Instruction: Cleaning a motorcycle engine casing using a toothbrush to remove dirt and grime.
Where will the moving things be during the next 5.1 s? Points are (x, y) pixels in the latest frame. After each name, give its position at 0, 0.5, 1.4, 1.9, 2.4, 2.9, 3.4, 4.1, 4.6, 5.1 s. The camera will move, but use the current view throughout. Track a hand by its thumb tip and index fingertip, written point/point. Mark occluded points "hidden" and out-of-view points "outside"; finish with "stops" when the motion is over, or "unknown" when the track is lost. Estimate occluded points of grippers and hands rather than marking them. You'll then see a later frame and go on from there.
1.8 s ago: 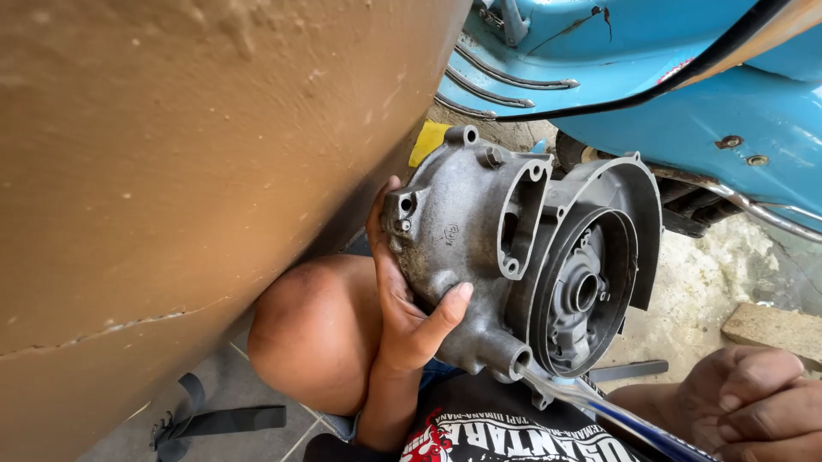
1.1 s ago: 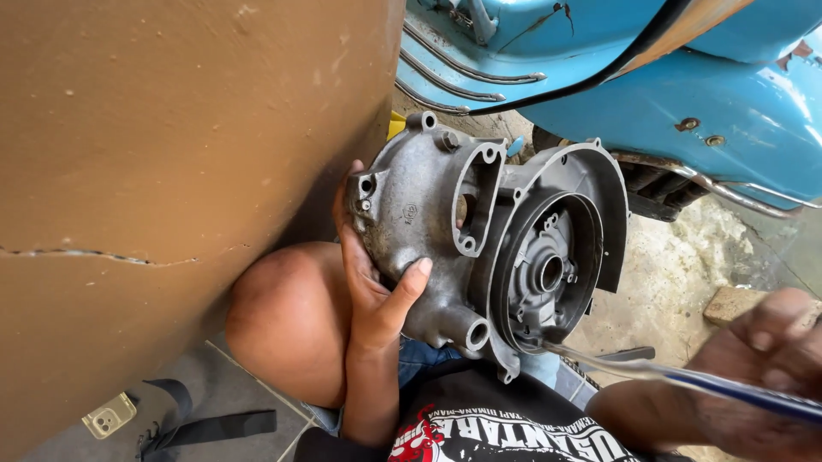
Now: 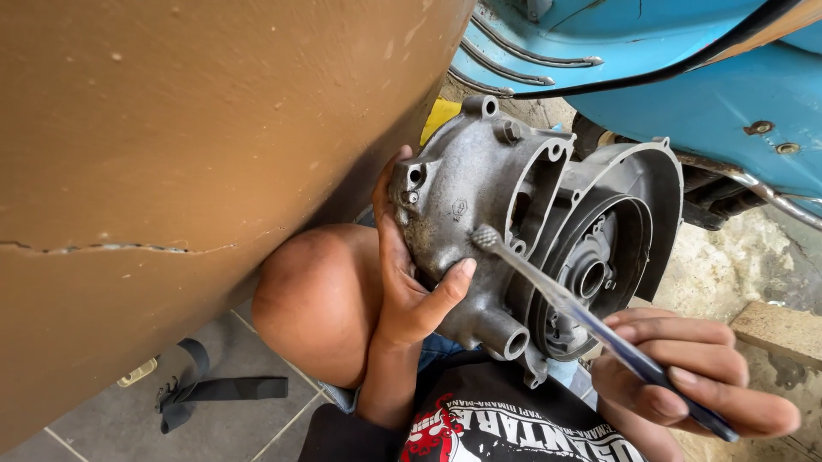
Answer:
blue and clear toothbrush: (593, 326) (612, 340) (618, 334) (592, 245) (557, 260) (574, 266) (598, 279) (550, 269) (576, 335) (552, 338)
right hand: (657, 397)/(699, 376) (688, 420)/(696, 384) (676, 386)/(681, 378) (659, 312)/(689, 284) (632, 311)/(674, 292) (652, 320)/(672, 301) (703, 364)/(694, 317) (611, 346)/(652, 334) (669, 340)/(684, 332) (647, 389)/(660, 359)

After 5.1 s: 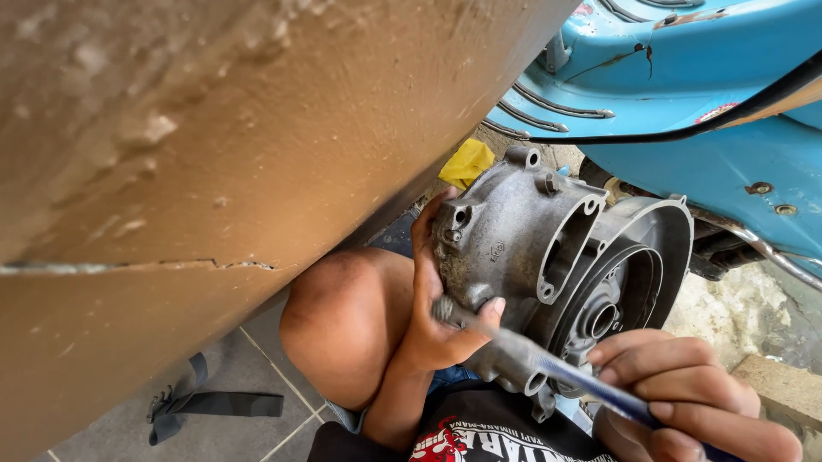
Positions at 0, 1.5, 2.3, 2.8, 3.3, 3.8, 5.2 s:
grey metal engine casing: (560, 277) (559, 278) (564, 278) (568, 282) (574, 285) (572, 286) (568, 319)
blue and clear toothbrush: (578, 377) (574, 393) (566, 372) (587, 386) (627, 352) (622, 312) (724, 246)
left hand: (496, 307)/(447, 197) (405, 319)/(448, 185) (394, 315)/(447, 184) (396, 316)/(452, 189) (402, 319)/(457, 192) (403, 321)/(459, 193) (463, 309)/(434, 293)
right hand: (673, 434)/(683, 405) (648, 435)/(644, 421) (637, 447)/(592, 394) (660, 435)/(623, 404) (687, 391)/(660, 365) (688, 356)/(662, 332) (672, 294)/(683, 296)

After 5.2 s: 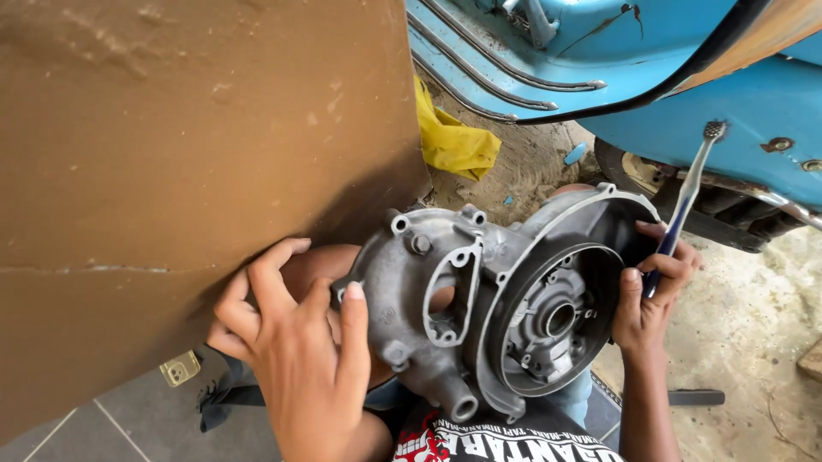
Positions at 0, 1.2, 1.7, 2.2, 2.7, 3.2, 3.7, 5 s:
grey metal engine casing: (501, 298) (502, 266) (514, 267) (523, 277) (508, 268) (483, 270) (487, 266) (483, 258)
blue and clear toothbrush: (681, 209) (657, 205) (668, 212) (681, 221) (694, 209) (676, 233) (549, 321) (557, 288)
right hand: (631, 265)/(644, 266) (621, 263)/(626, 258) (638, 277)/(646, 270) (636, 275)/(647, 276) (646, 263)/(658, 262) (712, 294)/(680, 292) (624, 313)/(565, 319) (632, 284)/(579, 286)

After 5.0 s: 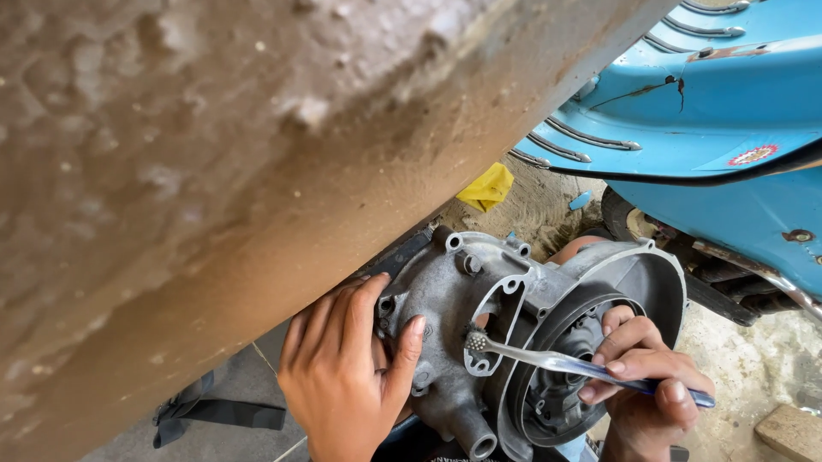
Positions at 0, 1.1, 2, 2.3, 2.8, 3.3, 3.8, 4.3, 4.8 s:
grey metal engine casing: (532, 340) (529, 342) (534, 346) (535, 346) (537, 350) (540, 352) (539, 352) (537, 350) (537, 357)
blue and clear toothbrush: (591, 370) (599, 381) (598, 356) (587, 340) (621, 331) (608, 353) (625, 359) (623, 409) (600, 429)
left hand: (418, 316)/(382, 277) (417, 314)/(381, 279) (419, 316)/(382, 280) (419, 316)/(381, 281) (417, 318)/(383, 284) (419, 321)/(384, 284) (418, 319)/(384, 285) (399, 357)/(388, 275) (386, 406)/(393, 277)
right hand: (674, 382)/(615, 372) (686, 373)/(626, 376) (674, 381)/(625, 366) (662, 386)/(618, 365) (693, 382)/(651, 356) (692, 384)/(643, 367) (707, 383)/(656, 369) (722, 392)/(647, 408) (686, 407)/(621, 428)

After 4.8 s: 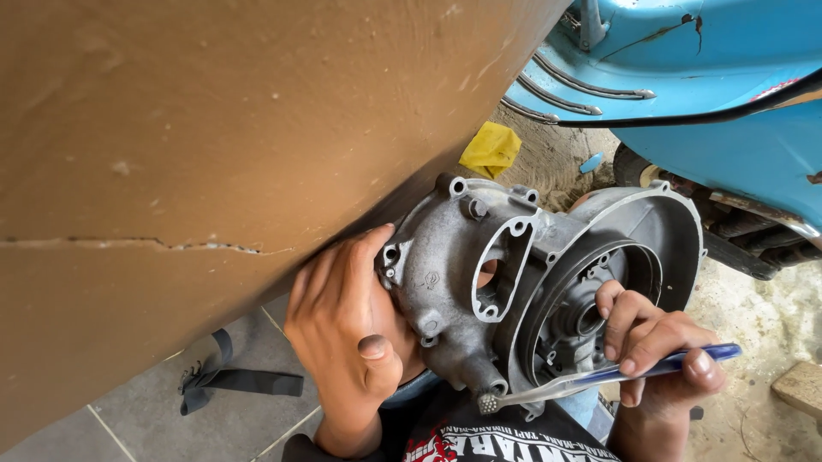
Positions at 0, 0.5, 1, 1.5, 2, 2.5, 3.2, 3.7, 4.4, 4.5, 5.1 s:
grey metal engine casing: (539, 290) (541, 291) (546, 289) (555, 288) (560, 285) stops
blue and clear toothbrush: (610, 375) (635, 392) (638, 379) (642, 365) (635, 340) (646, 327) (723, 253) (717, 245) (736, 262) (674, 259) (674, 253)
left hand: (384, 335)/(392, 225) (390, 338)/(394, 228) (398, 336)/(394, 227) (409, 332)/(400, 227) (412, 325)/(398, 227) (412, 328)/(396, 230) (421, 334)/(395, 230) stops
right hand: (699, 347)/(631, 373) (735, 357)/(659, 390) (738, 357)/(661, 381) (742, 343)/(671, 365) (715, 330)/(662, 343) (719, 316)/(677, 319) (792, 250)/(763, 255) (779, 247)/(747, 243) (802, 263)/(778, 260) (745, 256)/(720, 253) (735, 254)/(714, 249)

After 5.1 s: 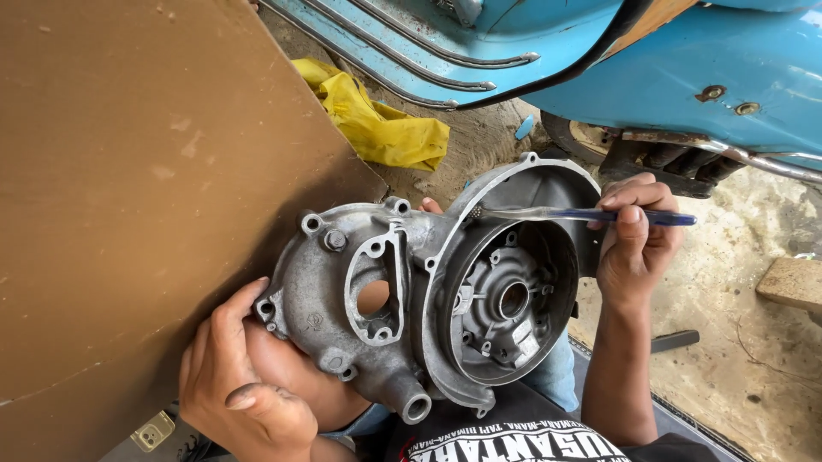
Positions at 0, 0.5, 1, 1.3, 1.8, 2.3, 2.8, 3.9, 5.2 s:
blue and clear toothbrush: (581, 214) (604, 216) (640, 223) (591, 215) (627, 217) (652, 216) (654, 218) (589, 235) (640, 239)
left hand: (247, 384)/(267, 281) (246, 383)/(271, 280) (248, 380)/(270, 277) (256, 374)/(273, 276) (251, 373)/(273, 275) (252, 372)/(272, 274) (255, 371)/(271, 274) (252, 369)/(271, 275) (251, 365)/(267, 277)
right hand: (632, 202)/(617, 200) (654, 212)/(647, 205) (687, 228)/(683, 222) (640, 220)/(633, 212) (674, 227)/(668, 224) (697, 224)/(690, 222) (699, 229)/(696, 225) (637, 246)/(631, 239) (700, 244)/(692, 238)

